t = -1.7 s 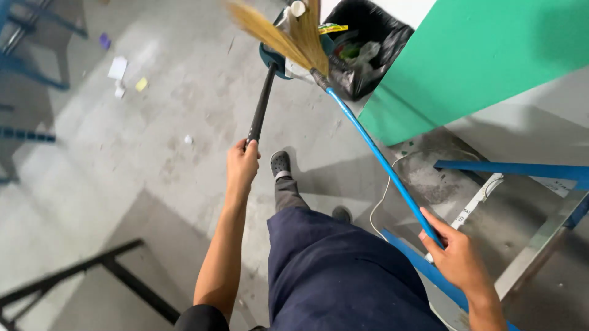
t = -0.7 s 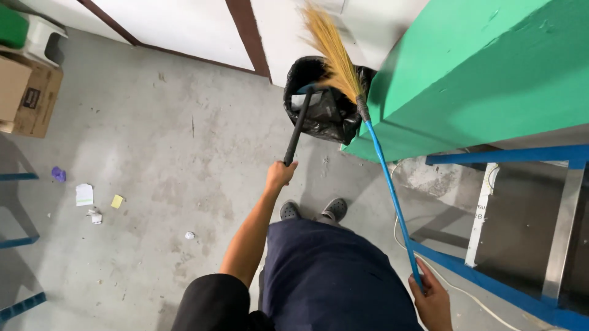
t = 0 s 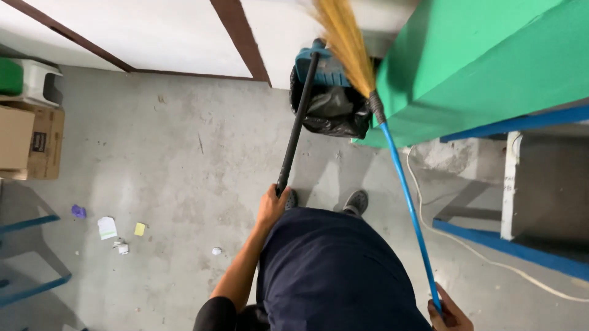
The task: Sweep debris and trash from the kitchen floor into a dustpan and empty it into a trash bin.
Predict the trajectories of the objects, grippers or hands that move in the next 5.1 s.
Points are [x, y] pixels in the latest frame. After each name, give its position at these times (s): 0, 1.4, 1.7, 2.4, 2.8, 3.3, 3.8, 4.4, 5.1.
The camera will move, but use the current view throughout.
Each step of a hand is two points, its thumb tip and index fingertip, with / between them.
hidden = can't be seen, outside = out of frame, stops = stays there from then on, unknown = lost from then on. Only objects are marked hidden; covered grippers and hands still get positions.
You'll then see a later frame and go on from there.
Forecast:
straw broom with blue handle: [387, 133] [410, 159] [419, 247] outside outside outside outside outside outside
teal dustpan with long black handle: [311, 74] [301, 88] [332, 114] outside outside outside outside outside outside
left hand: [288, 189]/[280, 192] [193, 208]/[191, 221] [201, 206]/[183, 219] [501, 328]/[474, 323] outside outside outside outside outside
right hand: [429, 306]/[438, 288] outside outside outside outside outside outside outside outside

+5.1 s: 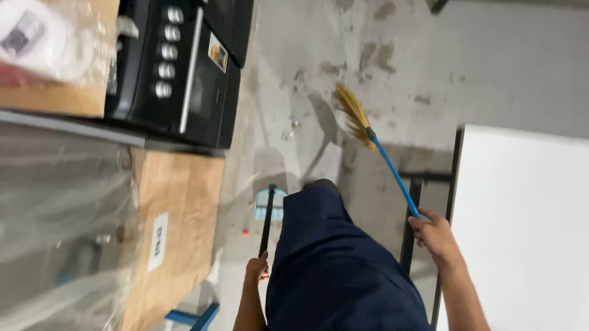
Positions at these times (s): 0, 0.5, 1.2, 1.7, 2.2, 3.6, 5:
straw broom with blue handle: [377, 144] outside outside outside outside outside [277, 73]
teal dustpan with long black handle: [271, 203] [281, 118] outside outside outside outside outside
left hand: [267, 247]/[267, 264] [276, 134]/[271, 143] outside outside outside outside outside
right hand: [410, 218]/[414, 210] [424, 47]/[425, 54] outside outside outside outside [271, 57]/[272, 55]

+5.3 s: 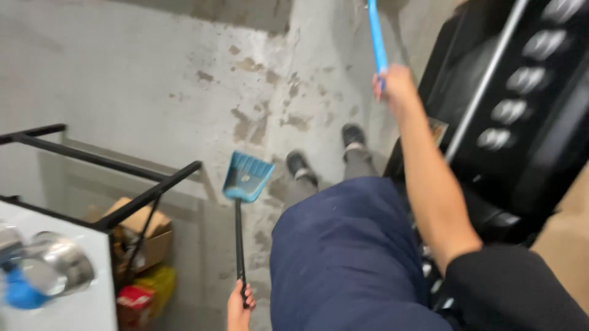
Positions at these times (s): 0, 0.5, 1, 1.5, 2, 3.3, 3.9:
straw broom with blue handle: [375, 18] [301, 149] [253, 250] [332, 128] [353, 19] outside [234, 56]
teal dustpan with long black handle: [242, 188] [261, 245] [285, 295] [289, 286] [268, 249] [258, 221] [207, 171]
left hand: [240, 277]/[248, 284] [290, 310]/[298, 313] outside outside [309, 315]/[318, 318] [274, 288]/[281, 288] [215, 227]/[222, 229]
right hand: [381, 72]/[380, 76] [374, 208]/[372, 200] [298, 249]/[291, 246] [381, 127]/[377, 127] [392, 71]/[397, 68] [363, 11]/[360, 9] [294, 106]/[291, 86]

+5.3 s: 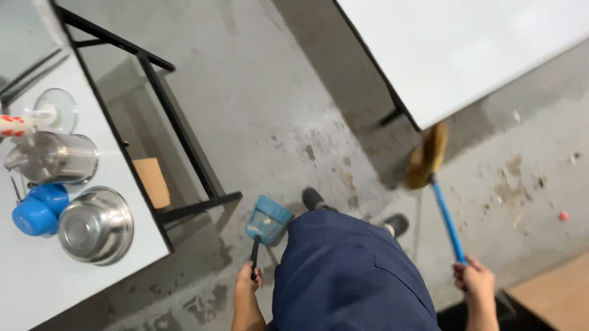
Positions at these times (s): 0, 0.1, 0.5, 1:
straw broom with blue handle: [435, 186] [405, 186] [384, 177] [280, 24]
teal dustpan with long black handle: [263, 229] [257, 213] [237, 135] [181, 32]
left hand: [252, 258]/[254, 265] [247, 242]/[250, 250] [241, 183]/[237, 188] [202, 77]/[201, 83]
right hand: [461, 265]/[464, 252] [432, 251]/[432, 244] [404, 184]/[398, 184] [320, 15]/[316, 16]

